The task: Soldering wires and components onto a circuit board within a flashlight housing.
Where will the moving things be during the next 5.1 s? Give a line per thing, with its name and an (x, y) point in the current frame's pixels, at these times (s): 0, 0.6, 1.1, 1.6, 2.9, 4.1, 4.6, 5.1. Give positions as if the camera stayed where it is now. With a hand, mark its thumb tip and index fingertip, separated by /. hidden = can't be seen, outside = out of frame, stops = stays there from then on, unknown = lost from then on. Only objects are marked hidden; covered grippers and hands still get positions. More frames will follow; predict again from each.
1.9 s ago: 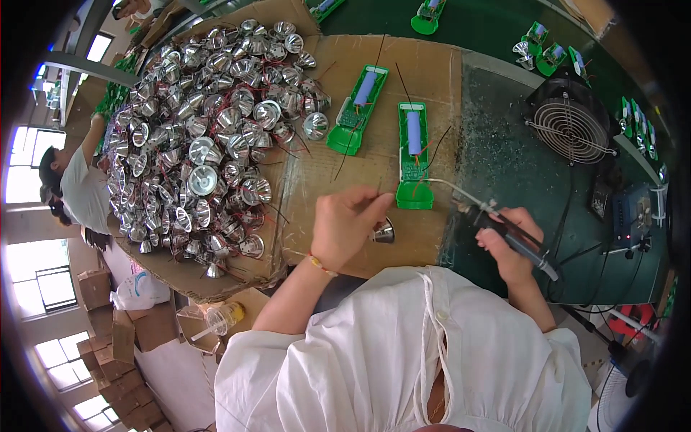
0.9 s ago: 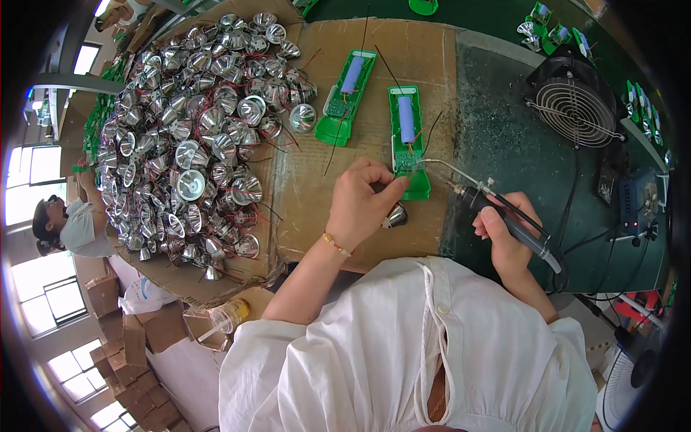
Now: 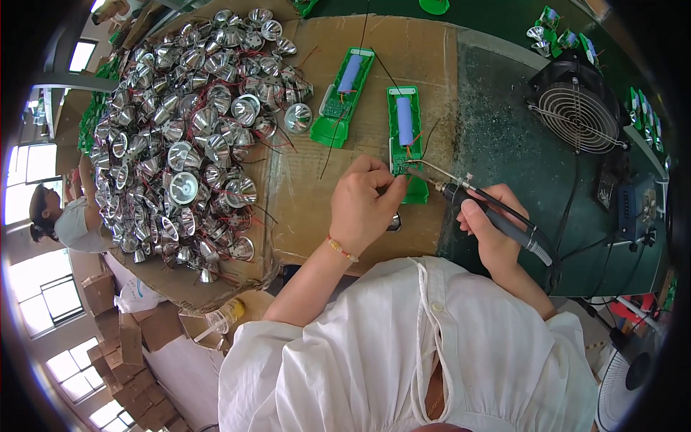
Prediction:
soldering iron: (494, 218) (503, 221) (533, 227) (527, 220) (521, 213) (533, 215) stops
green flashlight housing: (406, 143) (406, 143) (414, 136) (413, 132) (533, 21) stops
green flashlight housing: (434, 5) (434, 5) (434, 5) (434, 5) (417, 59) (408, 154) stops
silver reflector with wires: (393, 221) (392, 221) hidden hidden (506, 19) stops
left hand: (401, 179)/(394, 186) (401, 178)/(393, 184) (427, 169)/(390, 172) (401, 172)/(376, 165) (407, 98)/(418, 63) (291, 127)/(258, 101) (329, 162)/(297, 126) (296, 124)/(291, 126)
right hand: (466, 201)/(471, 197) (484, 206)/(486, 200) (517, 207)/(518, 205) (513, 205)/(514, 203) (508, 207)/(511, 205) (522, 198)/(521, 193) stops

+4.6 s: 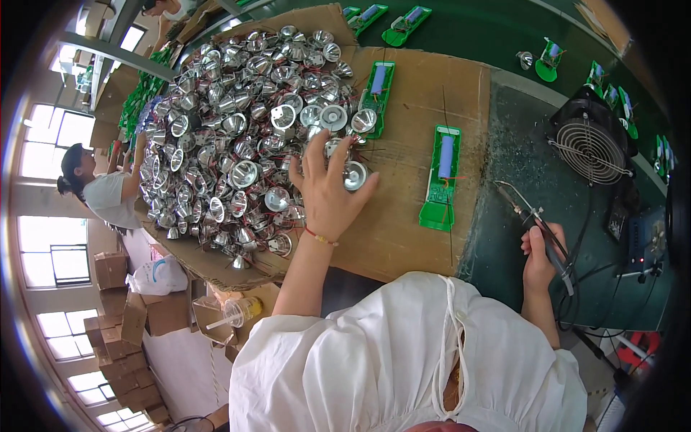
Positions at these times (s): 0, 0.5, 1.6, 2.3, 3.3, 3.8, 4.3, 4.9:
soldering iron: (545, 243) (544, 243) (513, 256) (519, 256) (514, 254) (513, 252) (508, 248) (515, 250)
silver reflector with wires: (335, 148) (338, 152) (416, 245) (415, 244) stops
left hand: (374, 176)/(352, 140) (350, 139)/(345, 140) (432, 212)/(425, 212) (432, 208)/(423, 213) (424, 212)/(418, 210) stops
right hand: (536, 225)/(535, 222) (535, 226)/(535, 223) (492, 241)/(497, 237) (504, 240)/(506, 236) (495, 239)/(501, 234) (491, 237)/(496, 233) (487, 236)/(492, 230) (495, 235)/(498, 231)

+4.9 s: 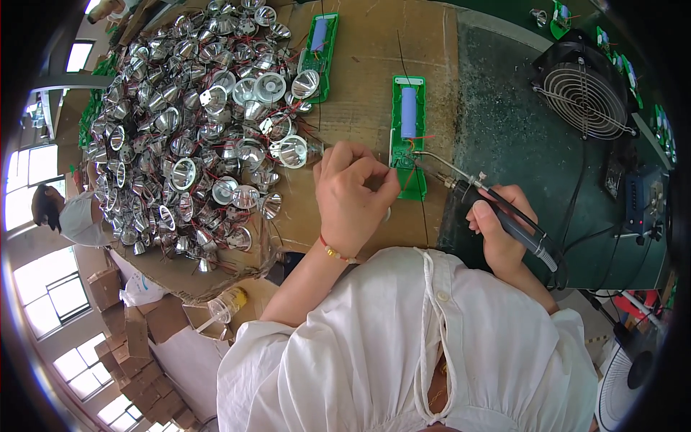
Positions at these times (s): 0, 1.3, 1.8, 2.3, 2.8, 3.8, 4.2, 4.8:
soldering iron: (504, 217) (508, 222) (519, 221) (533, 211) (525, 221) (531, 220) (507, 226) (501, 214)
green flashlight housing: (408, 137) (408, 137) (408, 137) (430, 102) outside stops
green flashlight housing: outside outside outside outside outside (414, 122) stops
silver reflector with wires: (385, 214) (387, 217) (389, 216) (420, 173) (491, 10) stops
silver reflector with wires: hidden hidden hidden hidden hidden (284, 126) (367, 205) hidden
left hand: (389, 173)/(382, 176) (402, 175)/(394, 176) (401, 172)/(391, 175) (400, 145)/(393, 150) outside (282, 107)/(277, 105) (374, 171)/(371, 171) (398, 159)/(391, 161)
right hand: (479, 200)/(482, 194) (485, 207)/(490, 198) (500, 204)/(502, 198) (519, 195)/(521, 192) (503, 205)/(509, 201) (525, 205)/(526, 201) (489, 209)/(496, 204) (476, 197)/(483, 193)

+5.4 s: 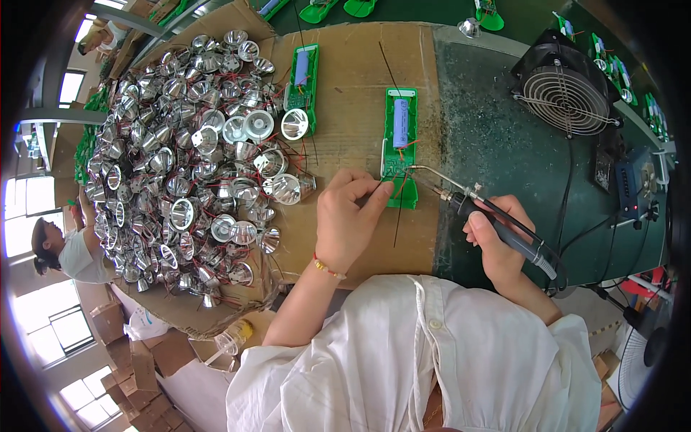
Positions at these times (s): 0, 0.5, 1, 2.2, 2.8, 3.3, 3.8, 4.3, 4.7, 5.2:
soldering iron: (497, 227) (494, 216) (495, 219) (519, 213) (529, 211) (504, 239) (493, 232) (508, 232) (507, 232) (491, 224)
green flashlight housing: (361, 6) (361, 6) hidden (392, 4) (402, 153) stops
silver reflector with wires: hidden hidden hidden hidden (245, 156) (366, 225) (367, 221) (367, 216) (367, 213) (384, 177)
left hand: (385, 186)/(379, 187) (394, 185)/(390, 188) (392, 186)/(391, 192) (393, 26)/(382, 3) (265, 150)/(245, 131) (376, 197)/(371, 200) (392, 185)/(385, 187) (389, 184)/(384, 182) (392, 199)/(386, 195) (382, 174)/(372, 179)
right hand: (475, 212)/(479, 204) (467, 203)/(470, 198) (467, 204)/(471, 197) (496, 201)/(500, 198) (513, 194)/(513, 190) (475, 225)/(481, 216) (466, 217)/(472, 209) (485, 216)/(489, 211) (483, 218)/(486, 211) (466, 207)/(469, 202)

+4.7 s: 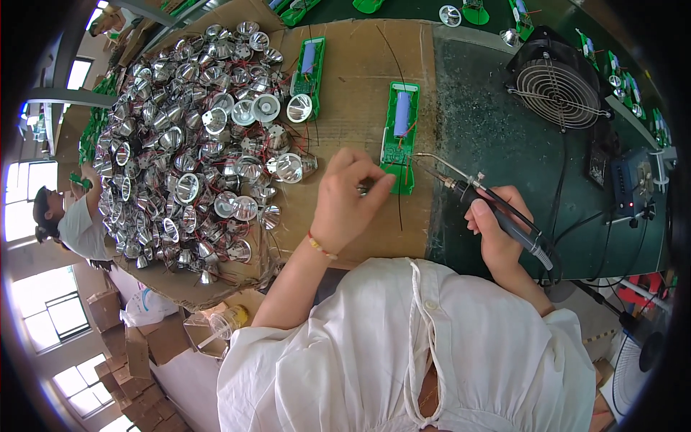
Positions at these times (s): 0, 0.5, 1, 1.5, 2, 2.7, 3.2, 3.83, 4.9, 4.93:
soldering iron: (499, 215) (484, 207) (495, 206) (510, 201) (505, 209) (516, 200) (498, 219) (478, 206) (488, 209) (487, 210)
green flashlight housing: (399, 137) (399, 137) (399, 137) (433, 47) outside stops
green flashlight housing: (368, 5) (368, 5) (368, 5) (368, 5) outside (393, 137) stops
silver reflector with wires: (364, 189) (382, 155) (399, 125) (413, 99) (444, 10) stops
silver reflector with wires: hidden hidden hidden hidden hidden (247, 169) (342, 227) hidden hidden hidden
left hand: (388, 181)/(383, 176) (380, 157)/(370, 163) (378, 159)/(369, 163) (411, 72)/(404, 78) (397, 17)/(385, 2) (266, 155)/(244, 141) (347, 181)/(348, 177) (381, 164)/(371, 171) (390, 174)/(381, 173) (389, 173)/(381, 172)
right hand: (475, 200)/(479, 194) (459, 189)/(462, 185) (470, 190)/(473, 186) (488, 186)/(490, 184) (478, 191)/(484, 189) (500, 181)/(501, 178) (471, 203)/(477, 195) (449, 191)/(455, 185) (459, 196)/(465, 190) (459, 196)/(465, 190)

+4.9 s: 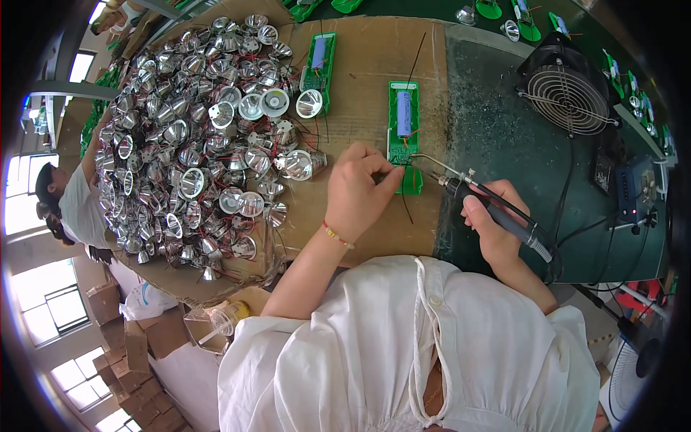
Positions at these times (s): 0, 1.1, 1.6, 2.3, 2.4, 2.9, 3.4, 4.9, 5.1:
soldering iron: (496, 213) (516, 208) (523, 204) (521, 207) (523, 210) (490, 212) (478, 197) stops
green flashlight housing: (317, 71) (317, 71) (367, 100) (395, 132) stops
green flashlight housing: (404, 137) (430, 19) (453, 2) stops
silver reflector with wires: (309, 104) (309, 104) (357, 139) (380, 174) (381, 177) (352, 174) hidden hidden hidden
left hand: (398, 173)/(390, 172) (438, 57)/(410, 32) (377, 87)/(351, 67) (373, 209)/(389, 187) (371, 198)/(377, 184) (370, 159)/(364, 159) (377, 158)/(370, 161) (373, 157)/(365, 156) (372, 156)/(365, 156)
right hand: (468, 198)/(473, 192) (494, 190)/(498, 186) (501, 186)/(503, 184) (504, 188)/(505, 184) (504, 190)/(505, 185) (459, 195)/(465, 189) (448, 179)/(453, 179) stops

